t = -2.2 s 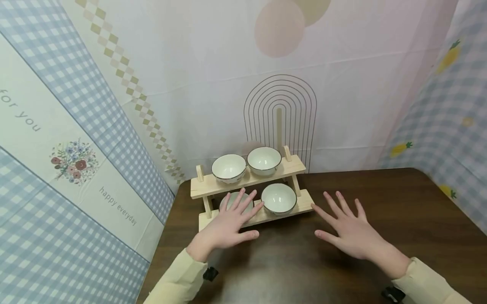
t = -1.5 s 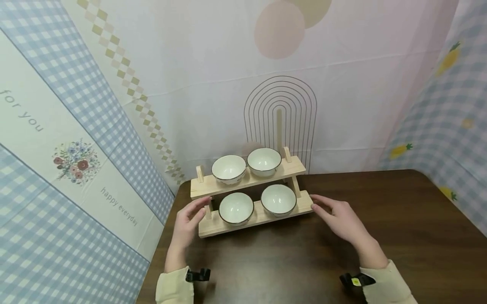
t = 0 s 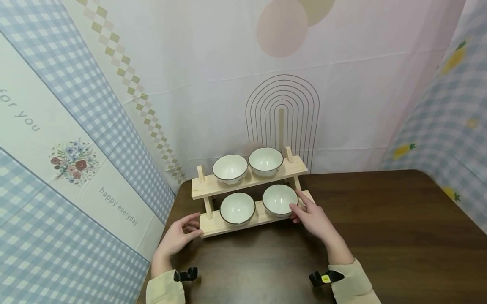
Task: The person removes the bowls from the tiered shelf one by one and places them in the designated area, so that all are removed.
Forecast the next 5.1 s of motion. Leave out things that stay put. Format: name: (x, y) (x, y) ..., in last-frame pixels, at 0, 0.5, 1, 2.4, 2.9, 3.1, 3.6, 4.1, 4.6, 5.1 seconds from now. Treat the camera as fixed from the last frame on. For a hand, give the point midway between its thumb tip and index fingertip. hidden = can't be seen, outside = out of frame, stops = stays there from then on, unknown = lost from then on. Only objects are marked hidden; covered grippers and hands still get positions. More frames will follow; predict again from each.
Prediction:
white bowl with dark rim: (280, 200) (280, 201) (280, 201) (281, 197) (282, 197) (283, 197) (290, 197) (300, 197) (316, 194) (327, 192)
right hand: (294, 197) (295, 198) (295, 198) (296, 195) (297, 195) (298, 195) (306, 195) (316, 197) (332, 194) (344, 193)

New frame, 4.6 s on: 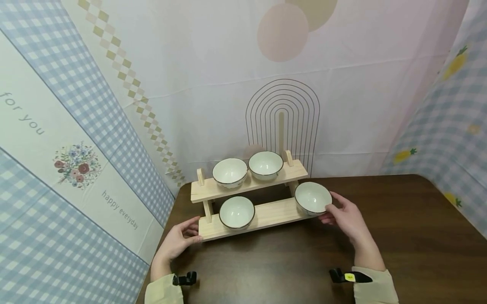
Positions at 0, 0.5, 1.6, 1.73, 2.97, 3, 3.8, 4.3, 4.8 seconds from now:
white bowl with dark rim: (314, 198) (324, 197) (333, 200) (333, 200) (331, 201) (331, 201) (330, 193) stops
right hand: (329, 198) (341, 198) (351, 203) (350, 203) (348, 203) (348, 203) (345, 195) stops

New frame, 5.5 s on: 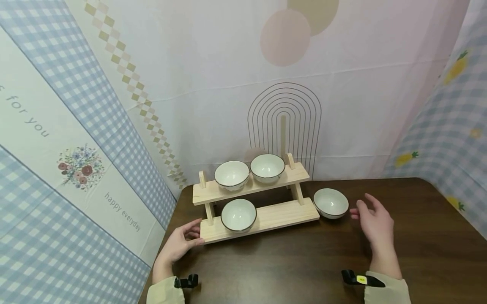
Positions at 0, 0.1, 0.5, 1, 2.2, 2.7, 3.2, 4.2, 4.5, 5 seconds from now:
right hand: (364, 196) (363, 194) (345, 192) (311, 197) (260, 205) (253, 209) (253, 211) (257, 213) stops

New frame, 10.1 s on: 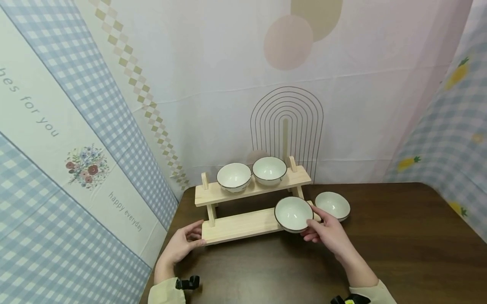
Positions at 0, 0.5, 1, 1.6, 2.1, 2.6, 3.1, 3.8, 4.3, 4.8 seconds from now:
white bowl with dark rim: (294, 215) (300, 208) (317, 201) (328, 198) (338, 200) (351, 199) (359, 199) (368, 200) (369, 202) (369, 205)
right hand: (310, 213) (316, 207) (333, 201) (344, 199) (356, 201) (367, 203) (377, 206) (385, 208) (387, 209) (387, 212)

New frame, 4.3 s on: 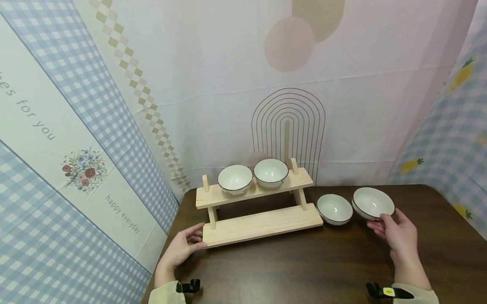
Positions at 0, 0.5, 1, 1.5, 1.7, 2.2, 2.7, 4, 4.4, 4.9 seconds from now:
left hand: (207, 233) (208, 233) (207, 233) (207, 233) (208, 232) (208, 232) (207, 232) (208, 233) (206, 231) (198, 220)
right hand: (391, 211) (392, 213) (392, 216) (391, 216) (391, 216) (391, 215) (391, 215) (394, 214) (403, 210) (348, 200)

